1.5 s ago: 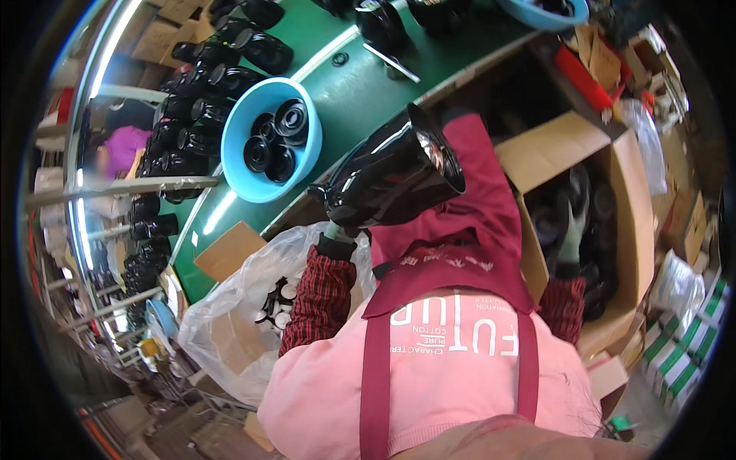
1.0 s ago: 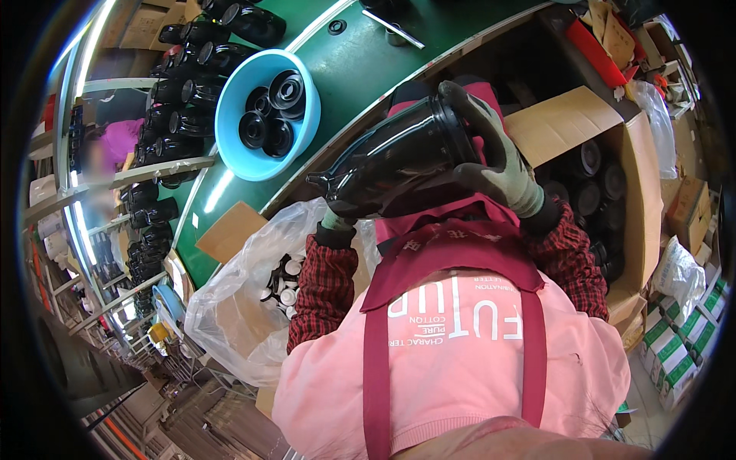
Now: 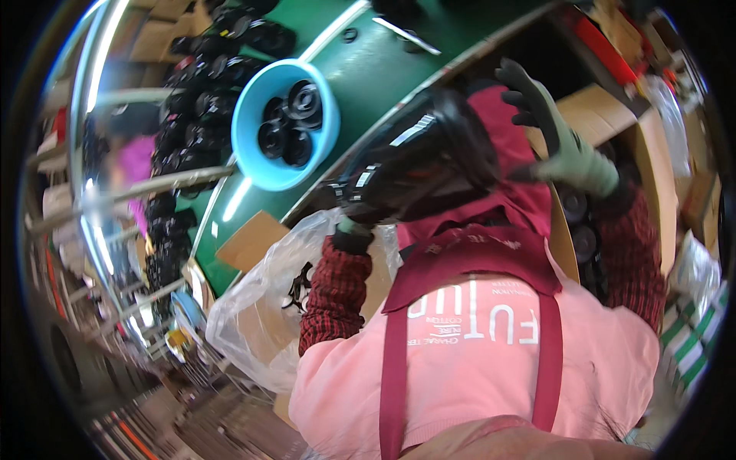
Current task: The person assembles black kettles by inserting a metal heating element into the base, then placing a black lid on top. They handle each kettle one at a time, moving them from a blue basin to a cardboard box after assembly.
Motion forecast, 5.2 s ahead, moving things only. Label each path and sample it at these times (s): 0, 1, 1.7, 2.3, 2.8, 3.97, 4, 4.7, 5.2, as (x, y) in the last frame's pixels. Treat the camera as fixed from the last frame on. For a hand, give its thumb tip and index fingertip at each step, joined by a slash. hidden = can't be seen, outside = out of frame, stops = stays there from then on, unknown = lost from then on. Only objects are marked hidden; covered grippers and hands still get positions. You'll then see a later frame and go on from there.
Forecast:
black kettle: (414, 159) (411, 172) (417, 162) (499, 120) (498, 144) (534, 153) (539, 151) (479, 130) (464, 142)
round black base cap: (474, 136) (483, 144) (488, 139) hidden hidden hidden hidden (528, 95) (465, 126)
left hand: (403, 200)/(402, 167) (384, 198)/(378, 164) (373, 191)/(375, 168) (484, 194)/(431, 117) (504, 198)/(478, 163) (463, 173)/(458, 162) (466, 172)/(461, 159) (425, 154)/(392, 118) (452, 147)/(431, 116)
right hand: (513, 171)/(509, 68) (481, 178)/(459, 112) (473, 159)/(469, 96) (525, 158)/(509, 118) (551, 135)/(492, 137) (552, 161)/(552, 143) (547, 163)/(553, 143) (532, 126)/(504, 57) (423, 51)/(433, 30)

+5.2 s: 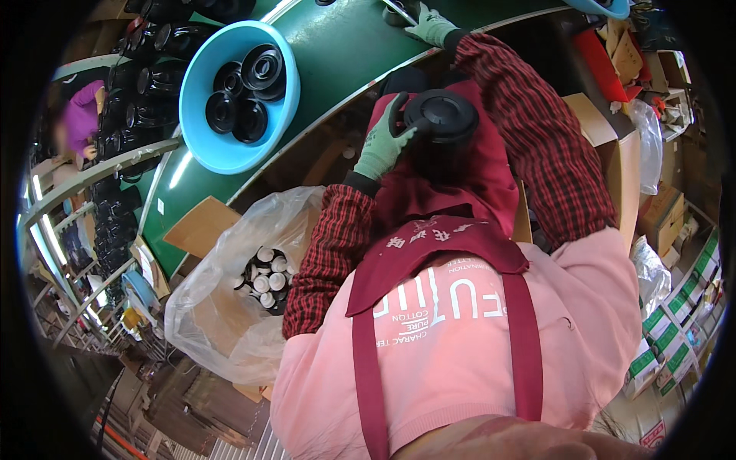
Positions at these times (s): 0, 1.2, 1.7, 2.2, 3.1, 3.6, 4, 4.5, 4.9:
black kettle: (440, 136) (433, 157) (433, 157) (433, 157) (433, 157) (449, 150) (379, 100) (365, 48) (352, 53)
metal T-handle wrench: (399, 13) (431, 120) (456, 112) (396, 109) (448, 94) (410, 12) (400, 6) stops
round black base cap: (442, 115) (437, 135) (437, 135) (437, 135) (437, 135) (462, 142) hidden hidden hidden
left hand: (424, 136)/(405, 98) (433, 89)/(435, 89) (423, 51)/(391, 35) (404, 114)/(376, 106) (427, 87)/(447, 53) (449, 196)/(433, 126) (320, 110)/(367, 94) (274, 230)/(265, 230) (264, 234)/(255, 236)
right hand: (405, 23)/(421, 3) (464, 131)/(449, 121) (433, 69)/(422, 47) (382, 95)/(374, 84) (466, 95)/(477, 71) (429, 29)/(442, 8) (421, 115)/(411, 83) (389, 58)/(393, 37) (368, 71)/(385, 46)

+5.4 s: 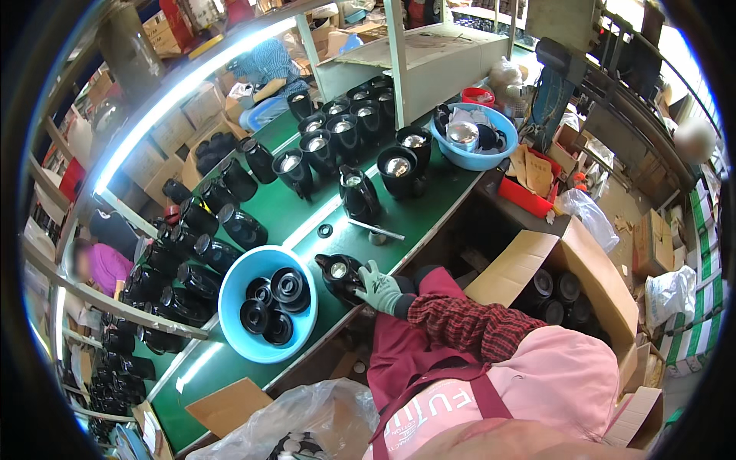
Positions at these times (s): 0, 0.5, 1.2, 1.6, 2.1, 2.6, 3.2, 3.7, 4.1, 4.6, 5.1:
black kettle: (343, 278) (341, 286) (338, 281) (337, 283) (337, 284) (341, 290) (327, 252) (272, 213) (256, 214) stops
black kettle: (294, 172) (294, 172) (294, 172) (294, 172) (294, 172) (294, 172) (294, 172) (294, 172) (303, 206) (358, 333) (430, 357)
black and white kettle lid: hidden hidden (328, 263) (334, 267) (344, 266) (341, 270) (305, 235) (252, 196) stops
left hand: (280, 409)/(263, 415) (328, 282)/(322, 257) (337, 285)/(324, 249) (344, 292)/(338, 239) (348, 289)/(353, 264) (329, 282)/(345, 272) (309, 261)/(316, 227) (280, 197)/(275, 176) (296, 216)/(298, 201) (343, 347)/(348, 335) (377, 372)/(375, 344)
right hand: (354, 291)/(361, 272) (349, 298)/(353, 276) (350, 300)/(353, 277) (352, 299)/(357, 277) (348, 299)/(353, 279) (350, 304)/(352, 282) (351, 270)/(352, 242) (372, 306)/(367, 278) (369, 304)/(362, 275) (413, 338)/(398, 331) (451, 351)/(447, 349)

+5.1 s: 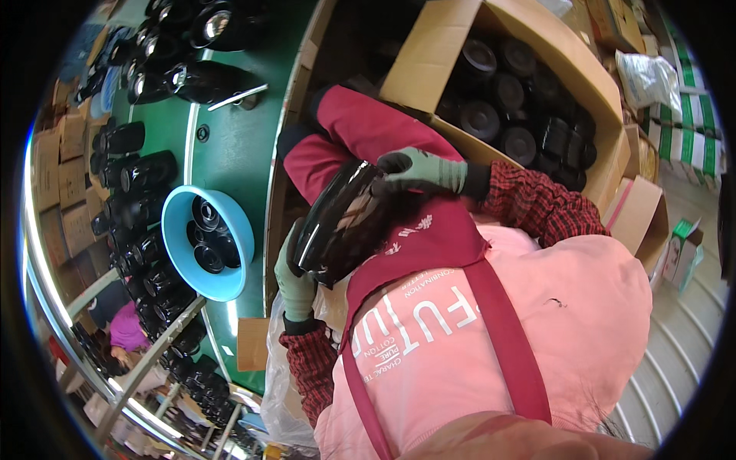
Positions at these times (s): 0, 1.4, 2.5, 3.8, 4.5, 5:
black kettle: (345, 221) (312, 224) (308, 215) (285, 220) (328, 193) (345, 197)
round black base cap: hidden (316, 185) (340, 164) (293, 169) hidden hidden
left hand: (316, 250)/(296, 223) (331, 246)/(316, 230) (306, 250)/(300, 228) (297, 248)/(289, 225) (314, 227)/(245, 198) (372, 229)/(327, 220)
right hand: (379, 189)/(377, 185) (359, 207)/(308, 139) (342, 155)/(307, 123) (327, 148)/(297, 121) (356, 161)/(337, 135) (369, 168)/(348, 153)

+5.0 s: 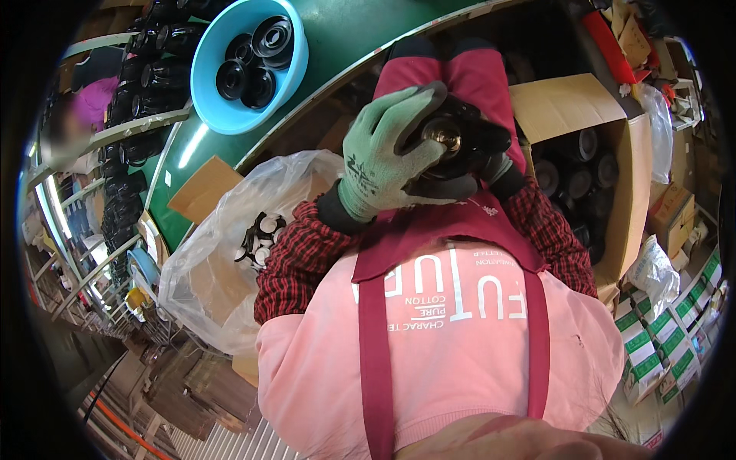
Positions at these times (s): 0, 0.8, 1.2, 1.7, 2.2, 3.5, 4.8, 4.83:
black kettle: (454, 144) (441, 90) (462, 85) (462, 85) (462, 85) (462, 85) (402, 66) (389, 62)
metal T-handle wrench: outside outside (458, 65) (452, 58) (450, 76) (392, 80) outside outside
round black base cap: hidden (443, 87) (460, 95) hidden hidden hidden hidden hidden
round black base cap: hidden (439, 72) (466, 73) (466, 73) (466, 73) hidden (388, 47) (356, 44)
left hand: (455, 189)/(435, 148) (424, 108)/(401, 61) (448, 71)/(439, 61) (454, 74)/(435, 61) (434, 79)/(433, 70) (401, 93)/(393, 81) (410, 106)/(373, 64) (384, 95)/(364, 62)
right hand: (459, 134)/(451, 105) (418, 1)/outside (484, 75)/(464, 60) (459, 57)/(444, 36) (465, 61)/(464, 44) (364, 65)/(365, 62) (442, 16)/outside (446, 32)/(443, 9)

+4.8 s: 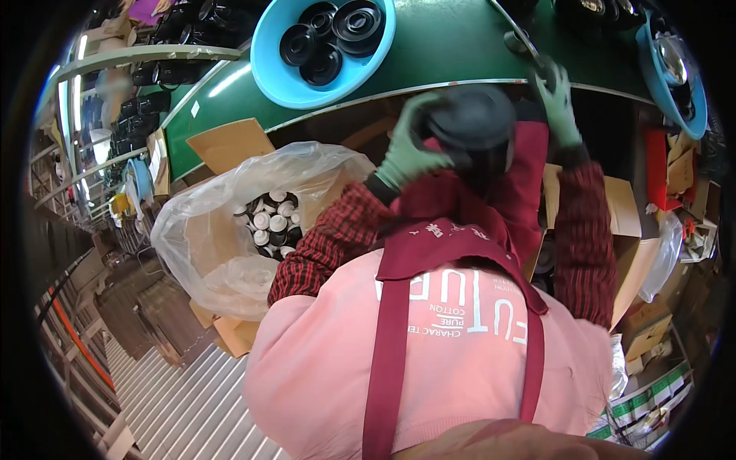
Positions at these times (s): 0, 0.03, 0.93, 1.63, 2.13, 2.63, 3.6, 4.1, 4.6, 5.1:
black kettle: (474, 132) (464, 122) (450, 45) (446, 48) (440, 47) (446, 44) (457, 55) (444, 56) (451, 68) outside
round black base cap: (473, 116) (443, 96) hidden hidden hidden hidden hidden hidden hidden hidden
black and white kettle lid: hidden hidden hidden hidden (310, 150) (427, 27) (436, 34) (440, 38) (443, 34) outside
left hand: (460, 159)/(443, 101) (441, 138)/(434, 93) (296, 208)/(282, 216) (313, 229)/(292, 228) (312, 159)/(304, 134) (428, 32)/outside (490, 21)/(501, 23) (435, 47)/(461, 42) (443, 67)/(462, 50) (404, 81)/(393, 54)
right hand: (524, 73)/(534, 53) (521, 91)/(528, 68) (490, 59)/(498, 39) (474, 69)/(494, 48) (457, 73)/(476, 55) (442, 76)/(459, 55) (439, 73)/(459, 51) (458, 74)/(468, 47) (483, 87)/(481, 61) outside

